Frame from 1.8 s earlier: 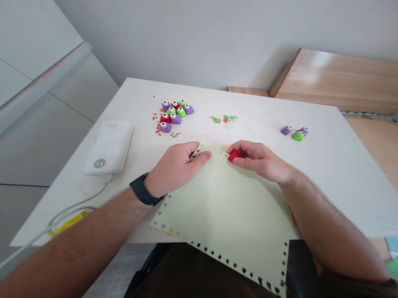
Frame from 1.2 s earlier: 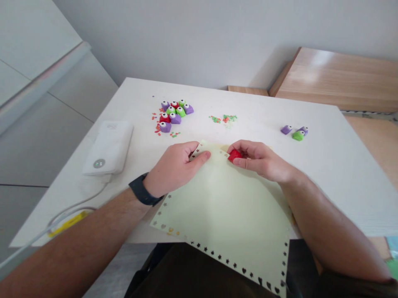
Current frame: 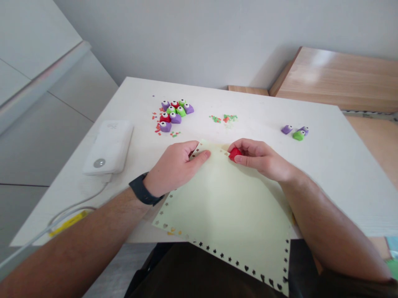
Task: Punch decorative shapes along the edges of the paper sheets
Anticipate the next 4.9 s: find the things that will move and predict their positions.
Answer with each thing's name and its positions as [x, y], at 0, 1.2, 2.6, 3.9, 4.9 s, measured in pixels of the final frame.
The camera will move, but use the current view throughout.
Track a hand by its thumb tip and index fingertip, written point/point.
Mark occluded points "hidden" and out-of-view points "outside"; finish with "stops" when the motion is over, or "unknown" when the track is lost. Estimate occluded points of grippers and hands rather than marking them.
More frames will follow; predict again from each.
red craft punch: [235, 153] [234, 153] [232, 155] [233, 154] [244, 140]
right hand: [233, 159]/[230, 155] [234, 154]/[231, 153] [232, 161]/[227, 156] [232, 160]/[227, 155] [241, 142]/[239, 139]

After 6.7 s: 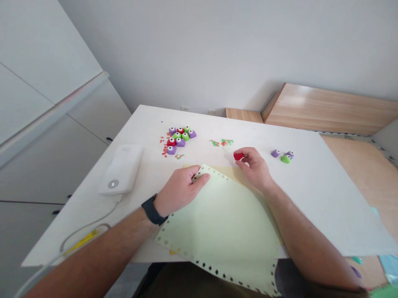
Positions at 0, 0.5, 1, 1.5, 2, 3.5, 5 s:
red craft punch: [239, 156] [239, 156] [240, 157] [239, 158] [240, 159] [234, 165] [222, 181]
left hand: [208, 176]/[201, 185] [208, 177]/[202, 185] [208, 177]/[201, 186] [208, 177]/[200, 185] [209, 176]/[199, 186] [209, 177]/[200, 186] [217, 189]/[219, 177]
right hand: [238, 161]/[236, 155] [239, 160]/[240, 153] [240, 161]/[241, 155] [241, 162]/[240, 158] [241, 162]/[240, 159] [231, 172]/[236, 165] [222, 193]/[221, 175]

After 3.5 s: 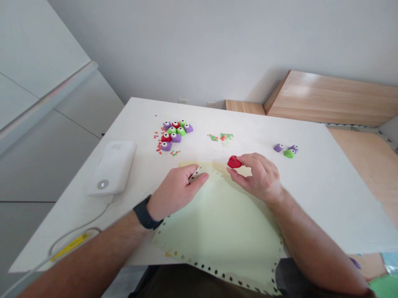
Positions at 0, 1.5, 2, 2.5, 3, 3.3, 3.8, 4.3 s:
red craft punch: [234, 162] [221, 180] [220, 182] [222, 185] stops
left hand: [207, 175]/[197, 185] [215, 189]/[218, 176] [213, 188]/[218, 178] [211, 190]/[217, 180] [210, 191]/[218, 180] [209, 193]/[219, 181] [211, 192]/[219, 181] [210, 190]/[219, 180]
right hand: [231, 170]/[237, 162] [221, 192]/[220, 175] [220, 192]/[219, 177] [222, 195]/[226, 184] [222, 196]/[227, 188] [226, 195]/[227, 190] [225, 195]/[227, 189] [223, 195]/[227, 192]

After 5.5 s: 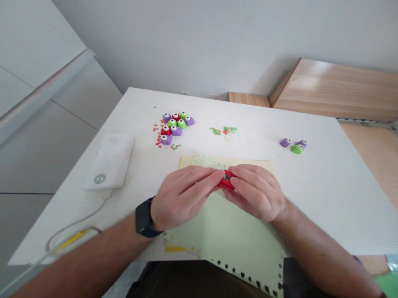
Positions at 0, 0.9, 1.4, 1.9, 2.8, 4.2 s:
red craft punch: [227, 180] [226, 184] [225, 185] [225, 185] [227, 177] [246, 151]
left hand: [214, 187]/[223, 176] [211, 185]/[221, 177] [208, 184]/[221, 178] [209, 184]/[221, 177] [216, 184]/[223, 168] [200, 162]/[195, 168]
right hand: [225, 190]/[230, 188] [225, 195]/[228, 191] [225, 194]/[229, 191] [225, 193]/[228, 191] [225, 186]/[227, 175] [252, 145]/[244, 152]

